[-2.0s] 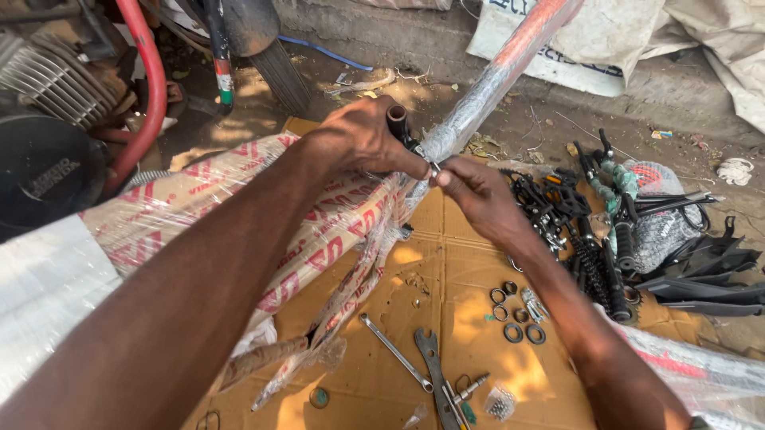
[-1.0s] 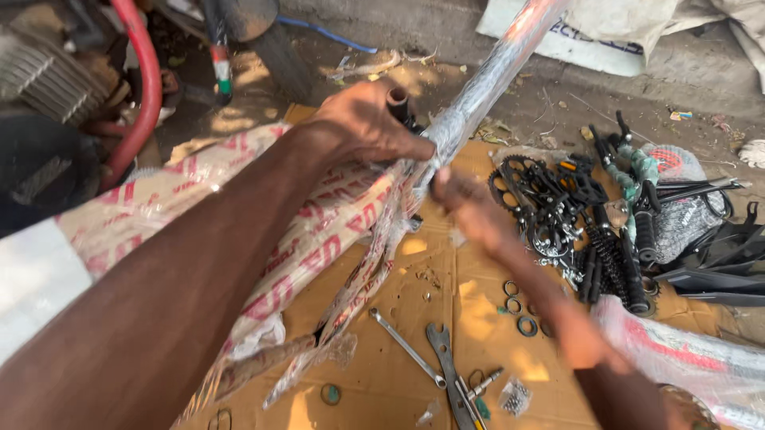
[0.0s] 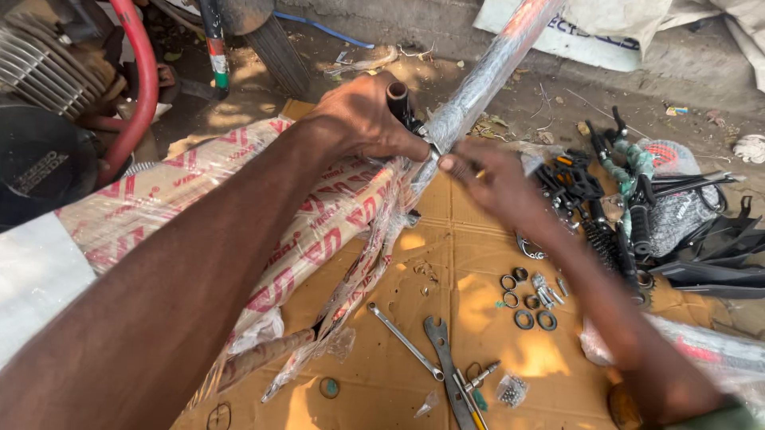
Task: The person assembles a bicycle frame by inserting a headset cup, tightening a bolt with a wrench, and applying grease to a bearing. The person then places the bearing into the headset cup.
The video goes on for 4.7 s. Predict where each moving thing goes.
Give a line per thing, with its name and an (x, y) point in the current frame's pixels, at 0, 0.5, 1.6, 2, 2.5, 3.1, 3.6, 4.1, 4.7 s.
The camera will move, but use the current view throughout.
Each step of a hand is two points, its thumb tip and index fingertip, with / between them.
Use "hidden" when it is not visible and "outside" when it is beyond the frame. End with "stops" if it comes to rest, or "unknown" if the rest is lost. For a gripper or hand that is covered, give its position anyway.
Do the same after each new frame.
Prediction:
long offset ring wrench: hidden (471, 118) (492, 94) (409, 202) (495, 115) (505, 111) (514, 107) (484, 104) (485, 151)
left hand: (419, 162)/(401, 131) (413, 154)/(398, 124) (415, 148)/(394, 119) (440, 136)/(417, 103) (409, 152)/(389, 127) (427, 146)/(393, 124) (422, 151)/(396, 121) (426, 146)/(391, 126) (425, 157)/(402, 128)
right hand: (442, 164)/(448, 167) (429, 127)/(463, 113) (469, 110)/(498, 92) (424, 200)/(406, 228) (512, 131)/(518, 114) (435, 175)/(420, 189) (515, 137)/(539, 118) (474, 106)/(500, 101) (487, 159)/(503, 154)

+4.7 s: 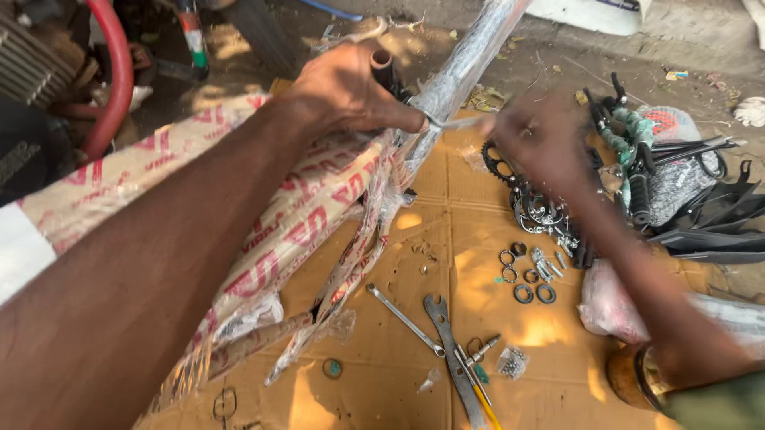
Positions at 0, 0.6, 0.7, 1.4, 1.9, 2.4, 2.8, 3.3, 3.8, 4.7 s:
long offset ring wrench: (478, 122) (481, 54) (446, 118) (511, 66) (473, 115) (444, 152) (469, 34) (407, 168) (500, 105) (412, 165)
left hand: (415, 129)/(390, 101) (418, 131)/(388, 72) (415, 131)/(383, 85) (410, 125)/(387, 105) (412, 127)/(386, 100) (418, 132)/(394, 108) (401, 123)/(383, 103) (417, 128)/(384, 73) (409, 127)/(388, 106) (418, 123)/(393, 99)
right hand: (481, 130)/(497, 124) (492, 42)/(507, 19) (454, 96)/(458, 92) (520, 85)/(543, 54) (473, 72)/(483, 74) (446, 161)/(436, 170) (492, 48)/(532, 12) (423, 161)/(411, 185) (499, 111)/(511, 93) (415, 178)/(400, 208)

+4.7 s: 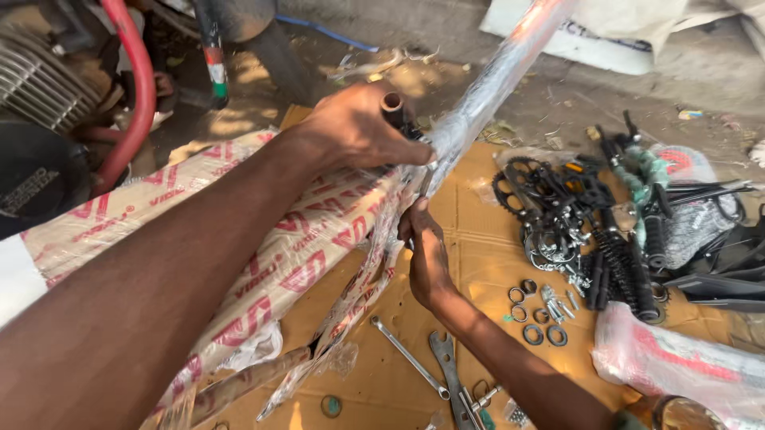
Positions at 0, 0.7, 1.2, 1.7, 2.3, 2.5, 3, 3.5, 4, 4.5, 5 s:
long offset ring wrench: (421, 197) hidden hidden (454, 163) (499, 104) (453, 155) (466, 178) (497, 104) (429, 189) (517, 120) (489, 88)
left hand: (427, 159)/(403, 135) (412, 158)/(395, 122) (430, 162)/(410, 135) (426, 157)/(400, 120) (422, 161)/(405, 127) (432, 168)/(405, 140) (430, 162)/(403, 134) (423, 158)/(405, 118) (429, 169)/(408, 129) (421, 163)/(405, 130) (420, 162)/(401, 128)

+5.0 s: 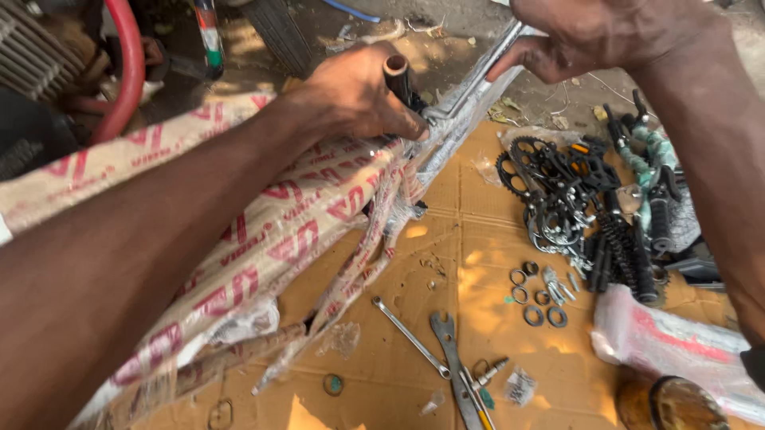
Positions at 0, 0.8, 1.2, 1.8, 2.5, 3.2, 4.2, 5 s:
wrapped bicycle frame with rear carrier: (404, 148) (404, 149) (392, 152) (370, 151) (358, 152) (381, 161) (530, 141) (433, 139)
long offset ring wrench: (493, 57) (446, 155) (459, 294) (417, 347) stops
left hand: (419, 137)/(400, 101) (445, 128)/(407, 97) (448, 101)/(410, 74) (411, 107)/(353, 86) (373, 256)/(356, 221) (363, 254)/(345, 230) (509, 223)/(497, 201) (395, 166)/(391, 151)
right hand: (509, 53)/(530, 32) (433, 168)/(442, 176) (456, 274)/(446, 262) (471, 84)/(464, 101) (452, 81)/(441, 92) (503, 115)/(464, 135) (695, 126)/(673, 130) (547, 186)/(542, 190)

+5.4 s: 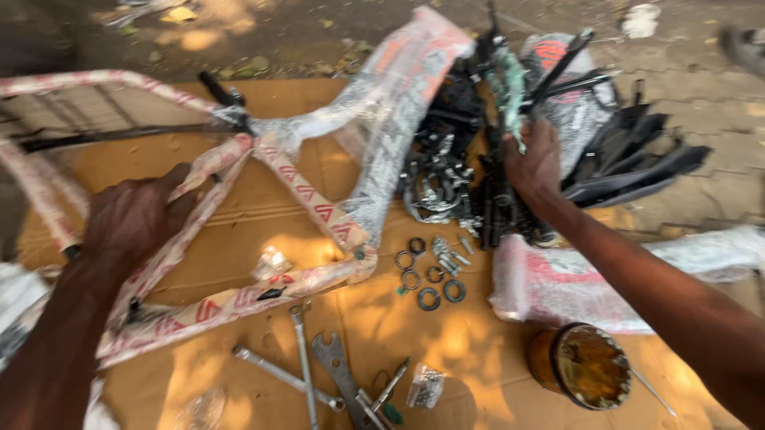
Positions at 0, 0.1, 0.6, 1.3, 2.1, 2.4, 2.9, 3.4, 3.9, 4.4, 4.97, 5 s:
torn piece of brown paper wrapping: hidden hidden (359, 263) (359, 266) (357, 284) (358, 288) (351, 293) (351, 321) (351, 350) (339, 365) stops
left hand: (196, 199)/(188, 168) (198, 198)/(174, 160) (250, 237)/(270, 198) (320, 271)/(302, 258) (330, 281)/(298, 261) (332, 278)/(300, 251) (326, 264)/(308, 250) (316, 229)/(299, 229) (323, 275)/(291, 254) (321, 278)/(292, 251) (332, 267)/(317, 232) (335, 271)/(330, 232)
right hand: (512, 131)/(523, 130) (511, 145)/(517, 139) (431, 175)/(437, 151) (367, 260)/(377, 248) (350, 275)/(359, 273) (353, 271)/(359, 272) (336, 283)/(344, 269) (320, 399)/(332, 391) (372, 316)/(374, 295) (370, 250)/(370, 248) (366, 288)/(363, 285) (361, 292)/(361, 288)

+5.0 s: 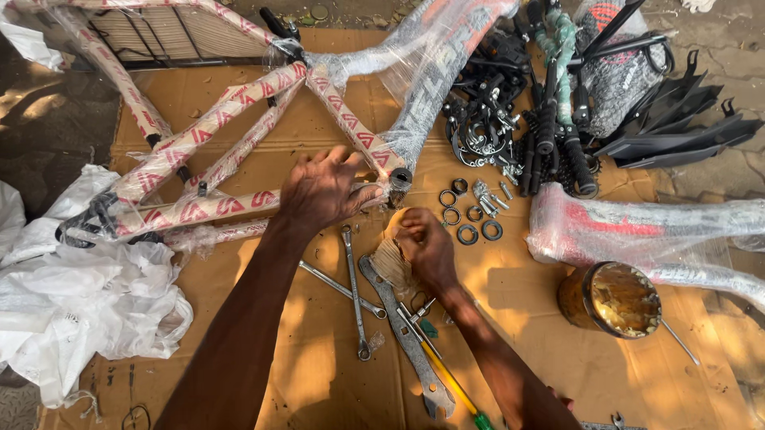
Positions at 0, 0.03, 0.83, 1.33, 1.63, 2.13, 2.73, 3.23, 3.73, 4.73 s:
left hand: (379, 199)/(367, 167) (384, 199)/(381, 165) (333, 140)/(329, 146) (378, 164)/(385, 160) (388, 191)/(386, 174) (367, 197)/(378, 172) (366, 175)/(369, 165) (370, 197)/(368, 192) (382, 189)/(372, 185) (319, 198)/(291, 188)
right hand: (408, 225)/(405, 223) (403, 229)/(403, 226) (398, 181)/(399, 177) (400, 219)/(395, 216) (397, 252)/(401, 243) (409, 231)/(396, 223) (405, 215)/(408, 215) (396, 237)/(388, 229) (373, 271)/(367, 270) (398, 211)/(395, 202)

